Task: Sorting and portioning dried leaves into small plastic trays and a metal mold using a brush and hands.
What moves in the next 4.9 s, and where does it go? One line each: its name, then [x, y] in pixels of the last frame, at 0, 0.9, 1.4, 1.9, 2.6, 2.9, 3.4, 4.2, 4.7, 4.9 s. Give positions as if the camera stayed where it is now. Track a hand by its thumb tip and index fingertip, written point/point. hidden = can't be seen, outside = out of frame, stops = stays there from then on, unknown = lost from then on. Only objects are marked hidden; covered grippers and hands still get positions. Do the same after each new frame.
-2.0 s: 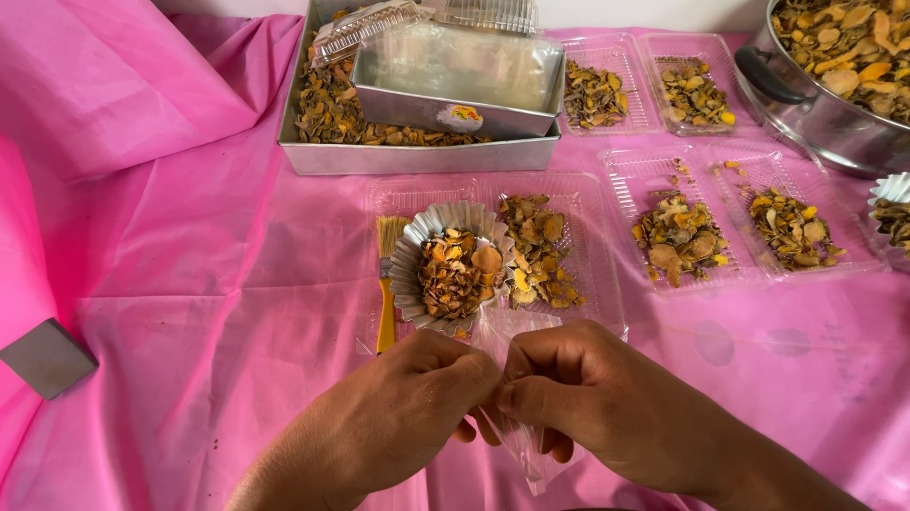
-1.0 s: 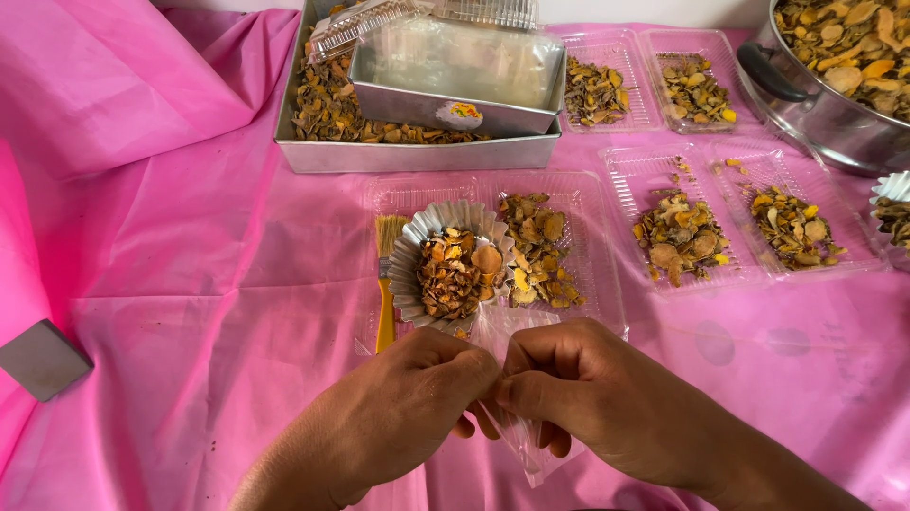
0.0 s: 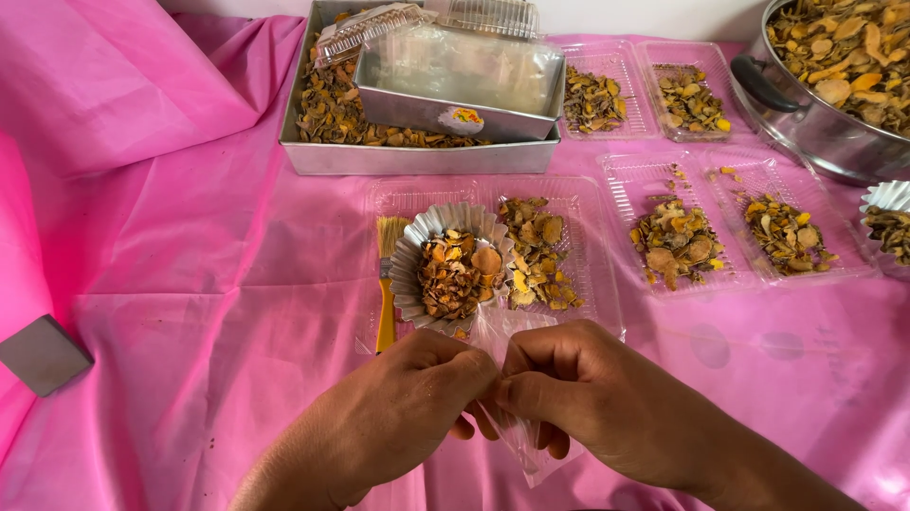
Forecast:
clear plastic zip bag: [518, 386] [524, 382] [525, 382] [525, 382] [518, 392] [520, 393] [518, 399] [523, 405] stops
left hand: [479, 366]/[492, 435] [486, 365]/[503, 430] [485, 366]/[505, 430] [485, 368]/[502, 429] [475, 388]/[497, 438] [477, 397]/[497, 437] [485, 402]/[500, 443] [484, 399]/[501, 436] [490, 389]/[502, 435] [492, 385]/[505, 432]
right hand: [492, 391]/[515, 426] [498, 385]/[517, 422] [498, 386]/[519, 423] [498, 386]/[514, 423] [499, 404]/[513, 431] [499, 406]/[510, 433] [501, 405]/[498, 431] [497, 397]/[493, 407] stops

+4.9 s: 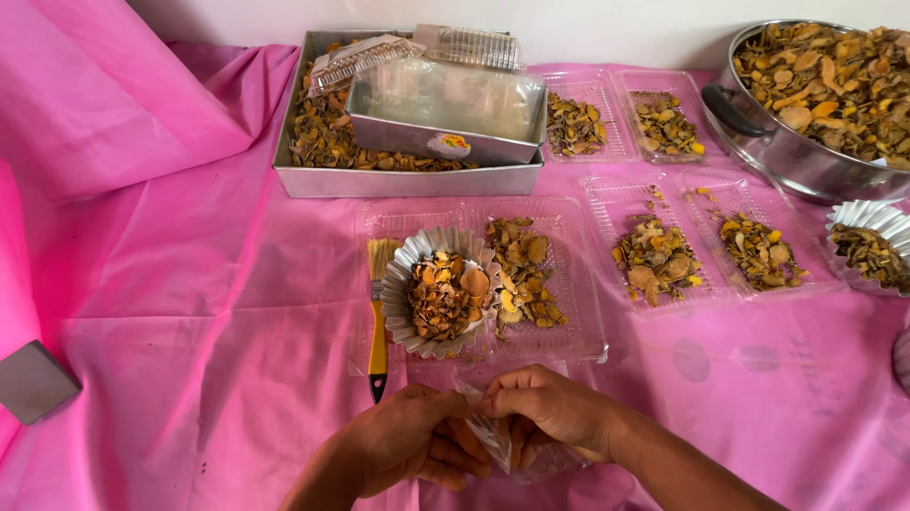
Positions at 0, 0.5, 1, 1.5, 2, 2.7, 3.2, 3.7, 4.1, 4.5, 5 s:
clear plastic zip bag: [518, 417] [512, 419] [509, 419] [509, 419] [506, 419] [508, 387] [521, 338] [541, 316] [512, 310] [518, 322] [517, 328]
left hand: [482, 403]/[496, 450] [475, 409]/[491, 449] [476, 407]/[491, 446] [476, 405]/[492, 447] [471, 418]/[490, 452] [475, 423]/[487, 446] [476, 368]/[481, 335] [506, 348]/[491, 386] [479, 336]/[428, 390] [489, 338]/[416, 384] [482, 349]/[398, 382]
right hand: [485, 409]/[483, 423] [482, 410]/[481, 430] [474, 411]/[482, 432] [480, 408]/[486, 428] [479, 411]/[480, 428] [502, 433]/[516, 450] [544, 358]/[509, 310] [526, 347]/[494, 300] [557, 315]/[555, 272] [570, 281]/[577, 281] [572, 288]/[568, 291]

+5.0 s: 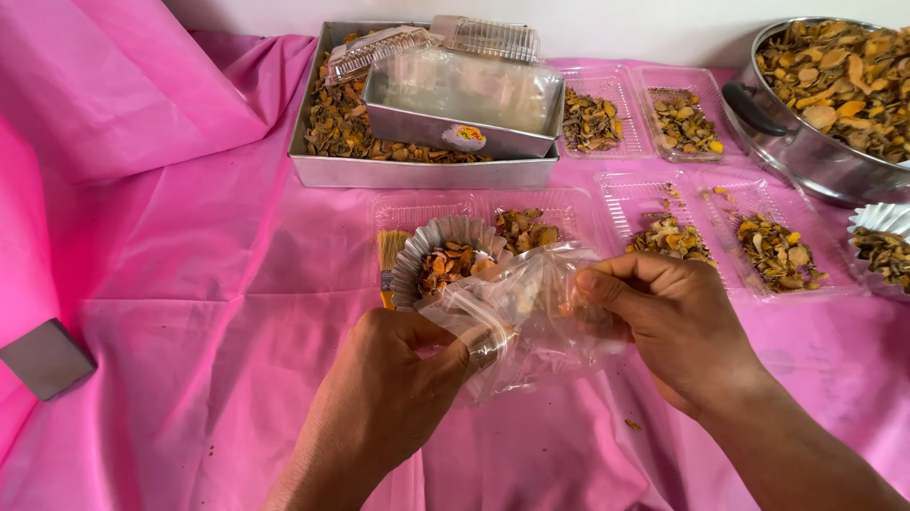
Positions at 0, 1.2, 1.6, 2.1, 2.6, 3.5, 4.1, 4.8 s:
clear plastic zip bag: [526, 318] [510, 307] [511, 314] [499, 315] [507, 324] [606, 298] [556, 263] [503, 264]
bunch of dried orange-brown slices: [452, 273] [452, 273] [452, 273] [452, 273] [452, 273] [452, 273] [471, 283] [438, 234]
left hand: [491, 338]/[406, 366] [445, 312]/[483, 316] [463, 341]/[486, 344] [467, 338]/[368, 386] [498, 342]/[452, 383] [448, 291]/[451, 278] [440, 297]/[463, 287] [437, 257]/[422, 258]
right hand: [583, 281]/[579, 284] [610, 282]/[592, 255] [608, 276]/[597, 262] [603, 291]/[599, 290] [550, 321]/[542, 259] [558, 326]/[580, 234] [512, 308]/[529, 210] [463, 308]/[466, 219]

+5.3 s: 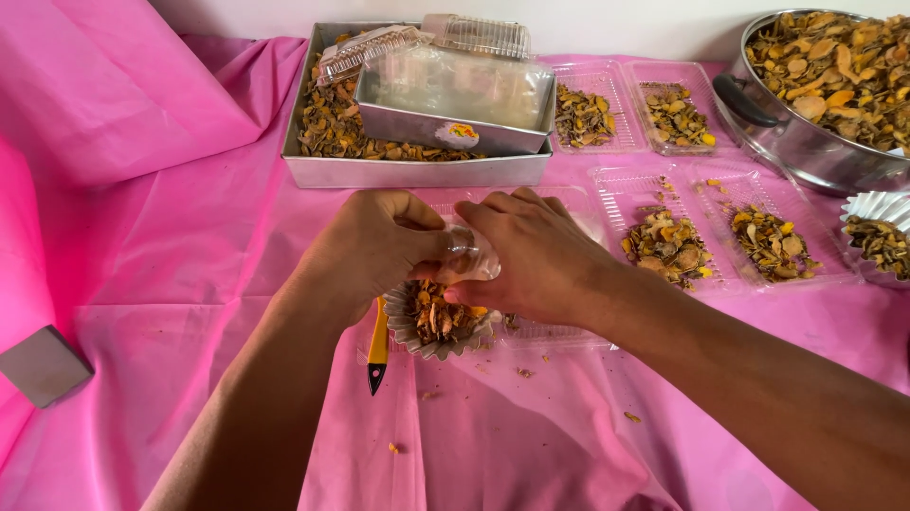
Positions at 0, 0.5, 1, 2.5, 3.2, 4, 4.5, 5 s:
clear plastic zip bag: [486, 258] [493, 245] [591, 223] [526, 279] [518, 277] [519, 274] [513, 270] [513, 285]
bunch of dried orange-brown slices: [438, 247] [469, 234] [469, 292] [457, 284] [432, 264] [432, 260] [427, 261] [440, 278]
left hand: [465, 242]/[444, 254] [458, 215]/[454, 202] [455, 311]/[462, 279] [443, 281]/[438, 304] [433, 241]/[422, 223] [440, 257]/[430, 243] [443, 260]/[430, 243] [451, 279]/[449, 260]
right hand: [448, 300]/[456, 219] [445, 275]/[466, 187] [580, 168]/[587, 126] [490, 330]/[497, 248] [464, 330]/[474, 261] [487, 294]/[471, 267] [457, 307]/[470, 271] [439, 323]/[461, 277]

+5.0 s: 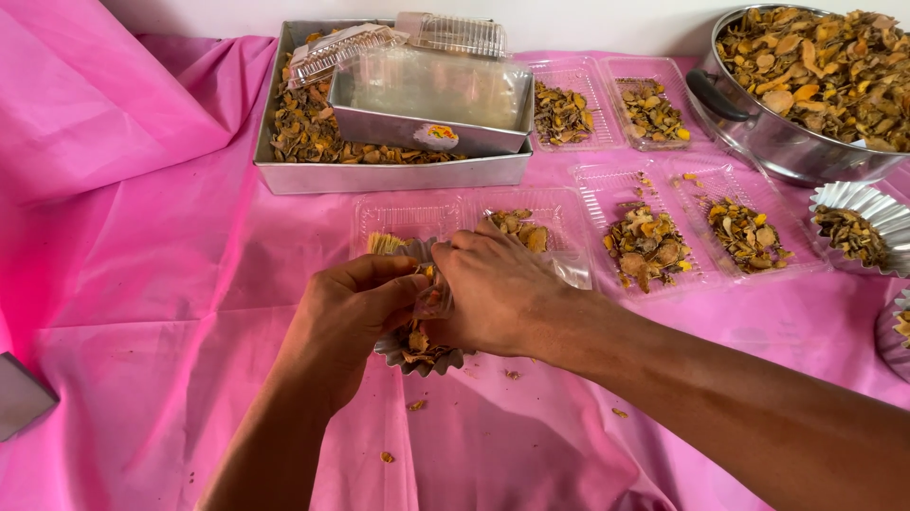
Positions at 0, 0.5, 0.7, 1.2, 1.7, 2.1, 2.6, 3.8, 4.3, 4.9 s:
clear plastic zip bag: [498, 287] [494, 301] [495, 300] [491, 293] [481, 298] [462, 282] [456, 291] [472, 268] [499, 264] [503, 266]
bunch of dried orange-brown slices: [424, 284] [428, 295] [433, 294] [427, 288] [419, 286] [425, 265] [421, 275] [481, 274] [501, 266] [503, 266]
left hand: [435, 284]/[433, 264] [432, 294]/[439, 277] [439, 295]/[436, 281] [437, 293]/[444, 292] [405, 290]/[412, 288] [407, 247]/[429, 254] [408, 256]/[401, 246] [399, 243]/[406, 253] [446, 319]/[440, 302] [434, 333]/[459, 327]
right hand: [425, 329]/[445, 281] [426, 343]/[448, 293] [427, 340]/[444, 294] [422, 325]/[428, 286] [404, 324]/[420, 279] [410, 294]/[422, 262] [395, 315]/[398, 255] [416, 310]/[421, 197] [449, 299]/[469, 192] [453, 308]/[471, 197]

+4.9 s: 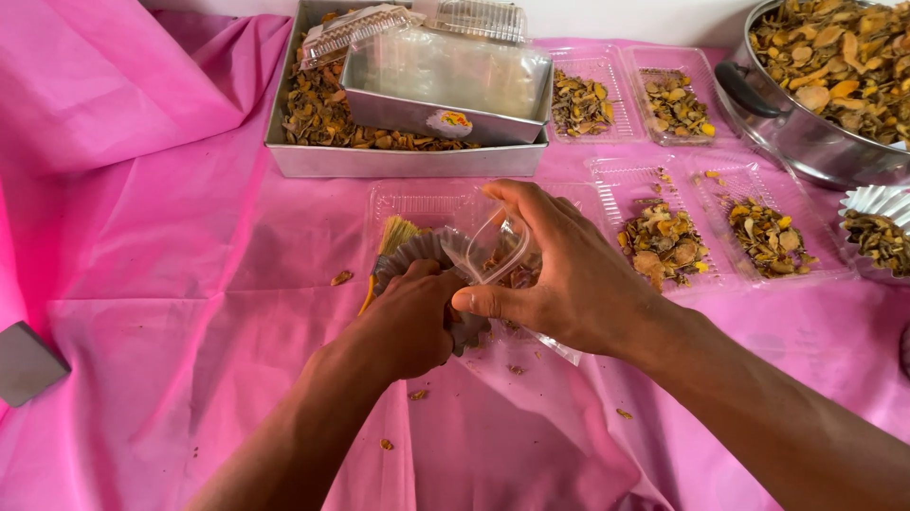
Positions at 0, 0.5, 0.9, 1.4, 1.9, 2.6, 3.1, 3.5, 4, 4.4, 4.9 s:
clear plastic zip bag: [512, 264] [513, 266] [506, 271] [498, 264] [495, 259] [481, 268] [479, 256] [562, 230] [550, 243] [548, 244] [525, 244]
bunch of dried orange-brown slices: [512, 264] [516, 268] [511, 277] [506, 273] [440, 245] [456, 260] [470, 246] [563, 215] [547, 231] [546, 237] [523, 244]
fluted metal mold: [431, 292] [432, 294] [433, 293] [434, 296] [431, 304] [431, 304] [431, 304] [431, 304] [446, 296] stops
left hand: [439, 328]/[465, 323] [444, 317]/[441, 326] [447, 316]/[440, 323] [425, 284]/[441, 292] [421, 254]/[419, 265] [448, 259]/[454, 259] [457, 230]/[461, 247] [436, 315]/[428, 295] [441, 328]/[448, 316] [448, 329]/[459, 324] [438, 309]/[443, 317]
right hand: [458, 306]/[483, 191] [460, 308]/[483, 193] [459, 314]/[476, 200] [460, 310]/[477, 198] [455, 316]/[460, 207] [444, 311]/[449, 218] [435, 299]/[439, 193] [514, 221]/[564, 119] [496, 245]/[546, 144] [497, 251]/[546, 154] [479, 284]/[505, 168]

